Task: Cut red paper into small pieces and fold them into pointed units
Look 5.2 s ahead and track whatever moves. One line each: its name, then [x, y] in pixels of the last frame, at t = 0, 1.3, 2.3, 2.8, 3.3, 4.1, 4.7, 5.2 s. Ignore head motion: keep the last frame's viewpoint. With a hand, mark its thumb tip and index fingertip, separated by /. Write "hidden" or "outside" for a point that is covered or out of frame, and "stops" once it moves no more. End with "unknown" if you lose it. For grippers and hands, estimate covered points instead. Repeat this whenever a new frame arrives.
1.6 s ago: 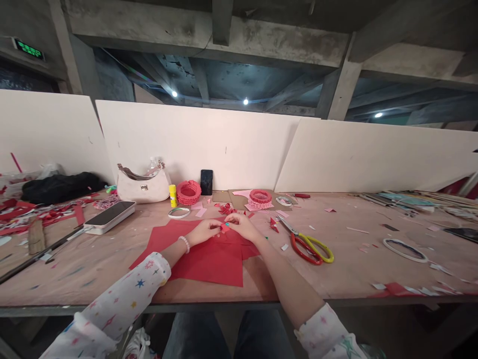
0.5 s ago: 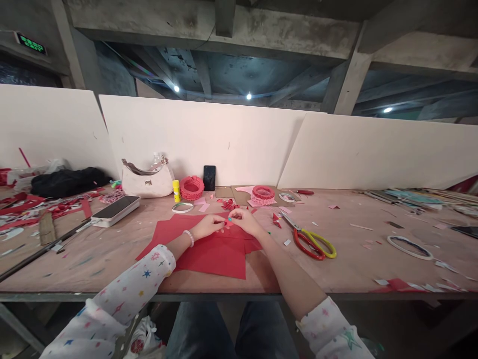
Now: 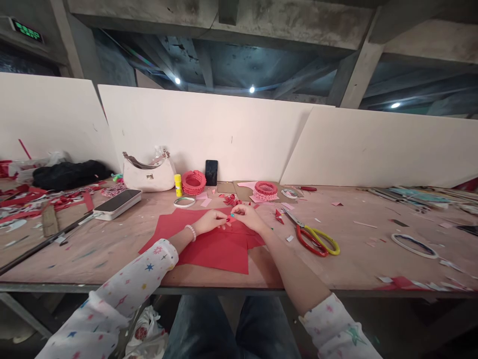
left hand: [229, 220]/[231, 224] [229, 217]/[231, 224] [227, 214]/[227, 222] [226, 220]/[222, 227] [222, 213]/[222, 220] [223, 222]/[220, 228] [220, 216]/[221, 222] [226, 216]/[228, 219]

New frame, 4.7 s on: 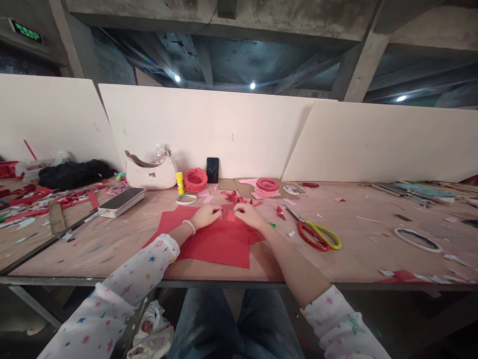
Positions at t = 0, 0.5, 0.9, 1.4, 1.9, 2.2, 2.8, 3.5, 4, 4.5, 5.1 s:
left hand: [222, 213]/[223, 218] [228, 213]/[230, 215] [228, 212]/[230, 215] [228, 213]/[231, 214] [228, 211]/[234, 211] [227, 210]/[233, 209] [228, 209]/[233, 211] [225, 211]/[227, 215] stops
right hand: [236, 213]/[237, 216] [234, 212]/[228, 212] [235, 211]/[230, 214] [235, 210]/[231, 214] [235, 209]/[231, 208] [235, 207]/[231, 207] [236, 206]/[233, 208] [230, 214]/[226, 204] [234, 208]/[231, 207] [235, 212]/[232, 211] [233, 213]/[231, 211]

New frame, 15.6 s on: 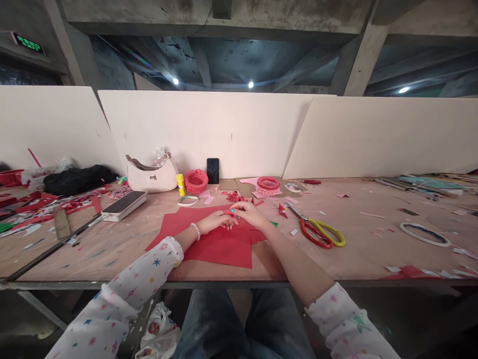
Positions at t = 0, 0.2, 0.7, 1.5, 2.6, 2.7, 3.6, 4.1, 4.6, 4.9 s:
left hand: [232, 217]/[236, 224] [232, 218]/[235, 225] [229, 221]/[232, 226] [228, 213]/[229, 221] [230, 208]/[227, 213] stops
right hand: [232, 211]/[230, 212] [231, 213]/[228, 212] [232, 211]/[229, 210] [234, 216]/[225, 207] [231, 213]/[230, 220] [231, 213]/[230, 219] [231, 216]/[233, 224] stops

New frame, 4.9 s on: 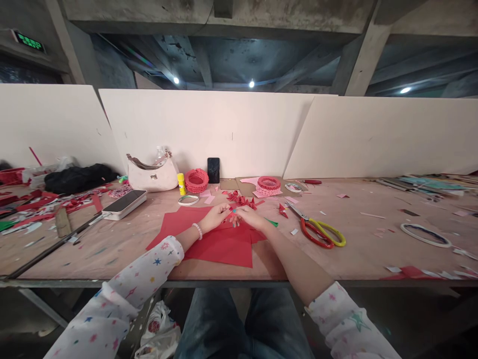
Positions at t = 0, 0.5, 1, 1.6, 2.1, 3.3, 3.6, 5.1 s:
left hand: [233, 209]/[230, 215] [231, 207]/[227, 213] [230, 207]/[232, 206] [231, 206]/[233, 207] [231, 208]/[233, 206] [230, 208]/[233, 205] [229, 208]/[233, 205] [231, 211]/[235, 208]
right hand: [234, 212]/[233, 222] [235, 210]/[236, 216] [236, 209]/[232, 210] stops

